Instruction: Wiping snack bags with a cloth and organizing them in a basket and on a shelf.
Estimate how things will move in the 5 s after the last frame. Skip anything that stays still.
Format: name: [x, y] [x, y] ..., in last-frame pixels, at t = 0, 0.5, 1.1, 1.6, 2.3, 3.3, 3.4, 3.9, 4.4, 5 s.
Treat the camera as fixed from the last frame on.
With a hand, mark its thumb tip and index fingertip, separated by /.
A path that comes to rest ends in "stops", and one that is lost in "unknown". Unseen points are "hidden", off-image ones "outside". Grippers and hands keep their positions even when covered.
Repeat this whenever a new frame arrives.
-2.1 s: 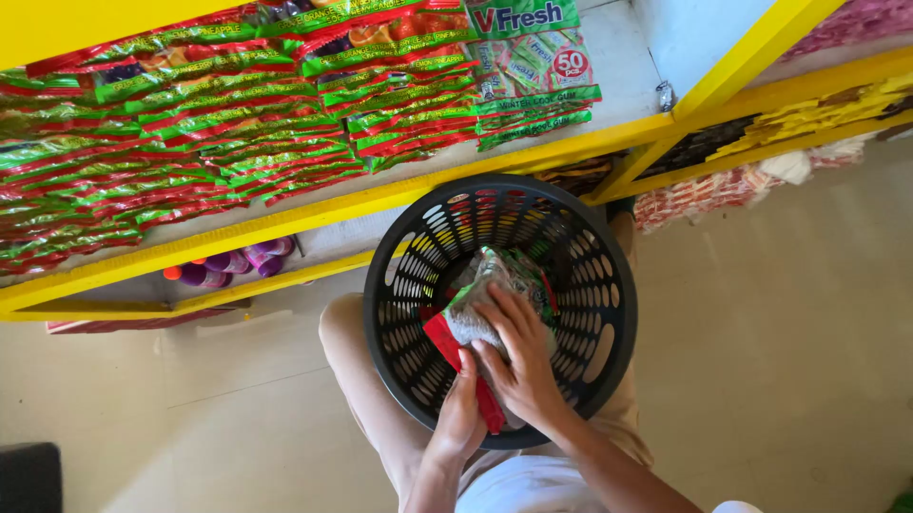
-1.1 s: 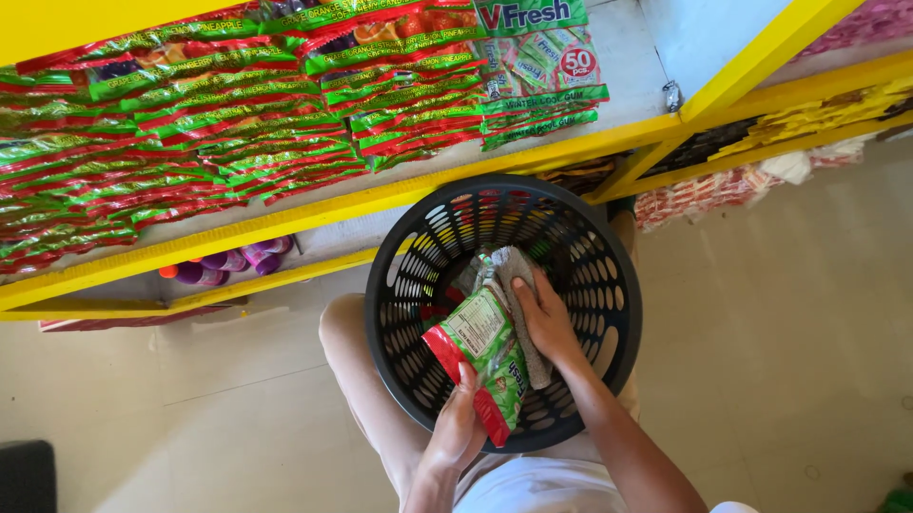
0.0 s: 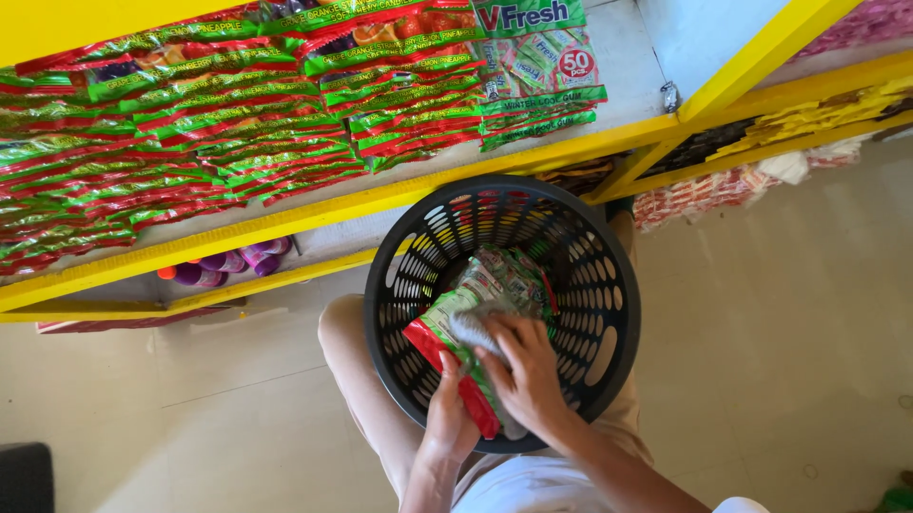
green and red V Fresh gum bag: [451, 336] [449, 339] [443, 319] [457, 342] [479, 358] [470, 356] [458, 352] [475, 361] [443, 317] [430, 319]
gray cloth: [485, 335] [493, 331] [469, 359] [507, 316] [507, 298] [491, 306] [481, 326] [501, 300] [464, 361] [459, 387]
left hand: [440, 356]/[483, 340] [425, 355]/[470, 332] [416, 350]/[455, 329] [421, 357]/[467, 333] [442, 368]/[484, 343] [444, 364]/[480, 342] [442, 362]/[479, 342] [436, 368]/[481, 347] [421, 360]/[455, 343] [404, 349]/[442, 331]
right hand: [482, 348]/[487, 320] [488, 328]/[495, 303] [469, 376]/[475, 345] [505, 306]/[508, 284] [501, 276]/[504, 262] [492, 310]/[498, 288] [478, 336]/[484, 312] [493, 283]/[499, 266] [464, 383]/[467, 352] [477, 425]/[438, 373]

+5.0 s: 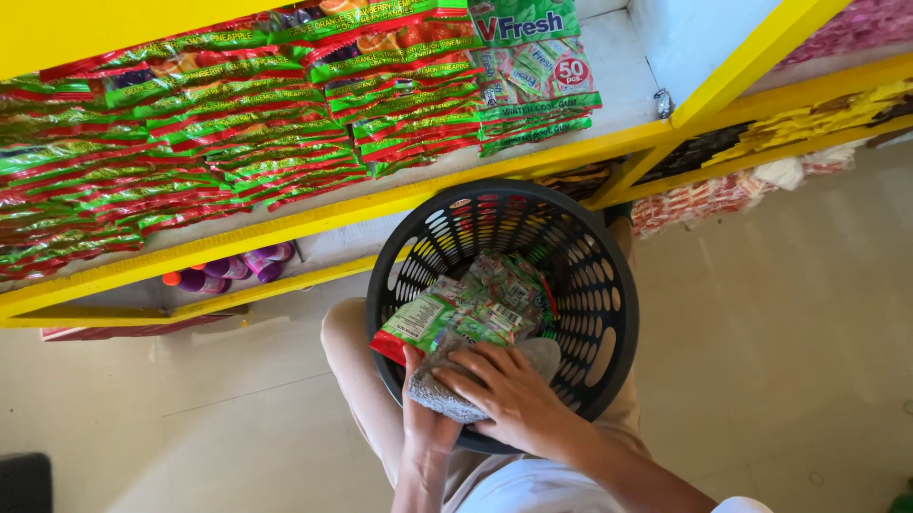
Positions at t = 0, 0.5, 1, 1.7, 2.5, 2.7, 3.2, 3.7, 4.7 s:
green and red V Fresh gum bag: [431, 322] [453, 328] [483, 360] [512, 372] [488, 337] [474, 328] [462, 298] [458, 310] [467, 349]
gray cloth: [459, 388] [474, 378] [540, 351] [540, 345] [554, 292] [579, 311] [486, 370] [484, 350] [487, 349]
left hand: [405, 352]/[442, 334] [421, 351]/[451, 334] [447, 360]/[423, 314] [511, 395]/[504, 357] [471, 329]/[474, 343] [457, 323]/[460, 334] [449, 321]/[470, 329] [452, 328]/[477, 335] [475, 333]/[488, 337]
right hand: [477, 426]/[439, 373] [488, 395]/[460, 361] [536, 365]/[522, 316] [547, 356]/[526, 311] [541, 305]/[552, 262] [595, 306]/[577, 260] [520, 330]/[484, 333] [490, 330]/[492, 303] [490, 327]/[489, 307]

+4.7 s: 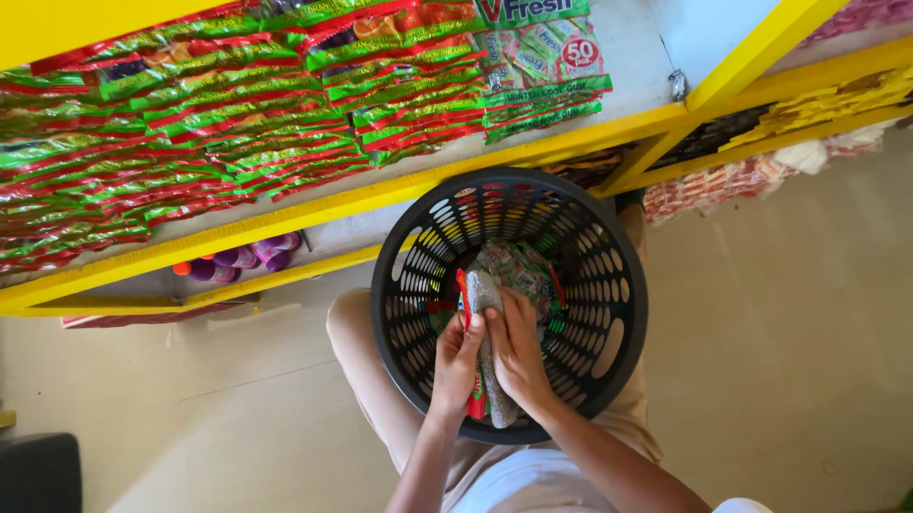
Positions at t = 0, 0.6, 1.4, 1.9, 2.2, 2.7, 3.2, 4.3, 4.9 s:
green and red V Fresh gum bag: [468, 335] [460, 322] [480, 341] [472, 342] [465, 348] [490, 351] [477, 334] [468, 328] [435, 318]
gray cloth: [488, 335] [484, 332] [498, 306] [498, 307] [483, 325] [522, 327] [553, 344] [543, 280] [516, 298]
left hand: [476, 319]/[489, 323] [463, 333]/[476, 334] [472, 330]/[488, 331] [446, 338]/[464, 321] [450, 336]/[469, 330] [454, 348]/[475, 336] [451, 375]/[435, 320] [455, 331]/[475, 323] [444, 332]/[455, 312]
right hand: [491, 313]/[491, 293] [484, 314]/[484, 294] [505, 291]/[509, 271] [500, 304]/[507, 284] [485, 340]/[486, 308] [529, 293]/[512, 294] [538, 266]/[502, 282] [552, 252]/[545, 248] [502, 313]/[516, 276]

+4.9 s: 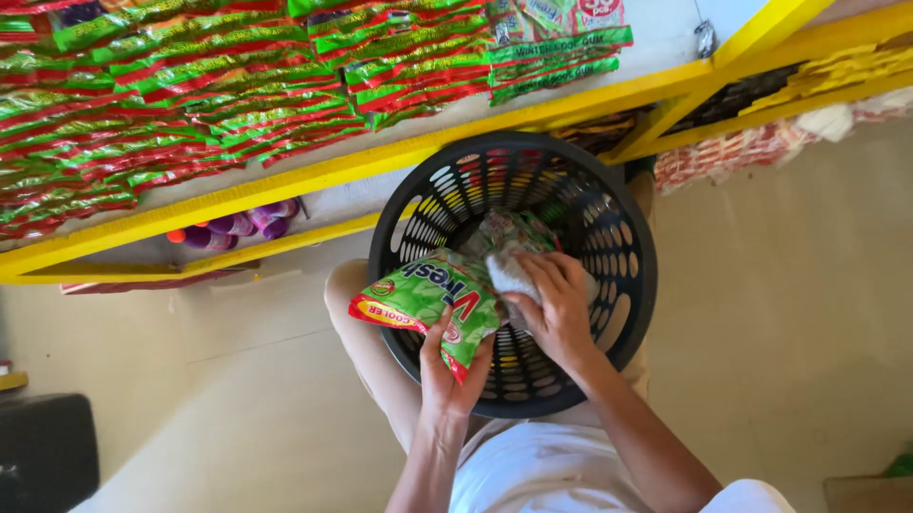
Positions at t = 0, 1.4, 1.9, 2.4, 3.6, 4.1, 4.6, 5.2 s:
green and red V Fresh gum bag: [435, 299] [471, 332] [485, 339] [480, 329] [493, 277] [463, 335] [456, 337] [464, 345]
gray cloth: [519, 279] [493, 308] [520, 291] [562, 301] [465, 338] [522, 288] [525, 278] [531, 293]
left hand: [444, 313]/[456, 293] [486, 341]/[495, 332] [472, 357]/[477, 345] [446, 357]/[441, 324] [470, 345]/[450, 327] [426, 349]/[429, 346] [413, 353]/[416, 348] [412, 359]/[416, 354]
right hand: [504, 295]/[520, 257] [502, 305]/[491, 281] [523, 291]/[521, 259] [547, 262]/[531, 257] [463, 354]/[468, 305] [508, 307]/[514, 265] [514, 307]/[519, 260] [514, 310]/[523, 260]

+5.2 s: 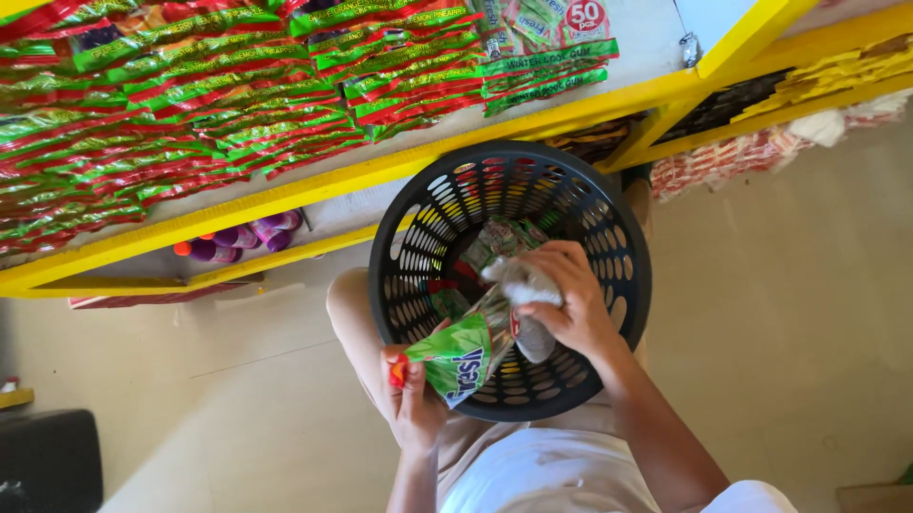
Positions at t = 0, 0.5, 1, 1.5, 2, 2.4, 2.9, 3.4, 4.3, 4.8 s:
green and red V Fresh gum bag: [464, 349] [448, 339] [469, 308] [468, 323] [427, 314] [433, 330] [430, 332] [437, 332] [455, 330] [475, 320]
gray cloth: [529, 296] [534, 316] [548, 308] [536, 317] [507, 317] [510, 330] [501, 339] [501, 342] [528, 316] [548, 309]
left hand: [412, 364]/[416, 358] [386, 339]/[398, 320] [397, 330]/[368, 304] [493, 317]/[486, 304] [470, 324]/[473, 314] [472, 333]/[470, 329] [469, 341]/[471, 335] [469, 337]/[474, 331] [464, 351]/[461, 348] [477, 346]/[475, 331]
right hand: [513, 313]/[521, 264] [522, 309]/[511, 289] [531, 302]/[533, 271] [516, 324]/[517, 292] [500, 343]/[493, 285] [513, 346]/[499, 301] [502, 355]/[488, 310] [507, 358]/[489, 313] [537, 337]/[513, 291] [531, 332]/[504, 312]

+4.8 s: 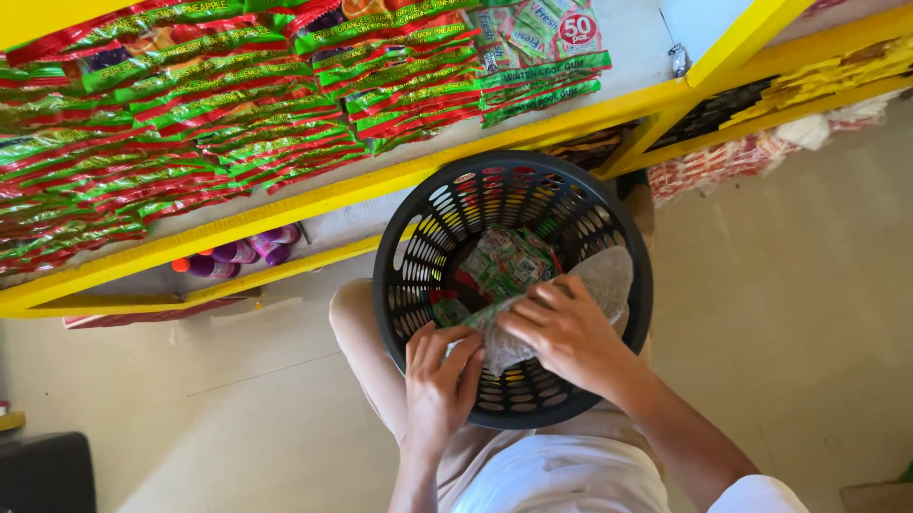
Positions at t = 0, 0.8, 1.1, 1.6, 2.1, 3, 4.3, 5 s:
green and red V Fresh gum bag: [478, 325] [489, 335] [493, 331] [489, 323] [488, 353] [480, 328] [471, 322] [468, 351]
gray cloth: [549, 313] [558, 313] [557, 308] [544, 315] [549, 299] [540, 289] [505, 315] [473, 308]
left hand: [480, 351]/[477, 336] [495, 367]/[491, 358] [491, 364]/[486, 358] [483, 372]/[482, 334] [455, 335]/[465, 295] [438, 312]/[441, 268] [453, 315]/[438, 270] [436, 325]/[442, 281]
right hand: [533, 337]/[506, 317] [561, 333]/[522, 306] [568, 329]/[533, 295] [533, 347]/[500, 326] [539, 313]/[547, 255] [583, 249]/[528, 241] [530, 290]/[483, 294] [472, 316]/[482, 284]

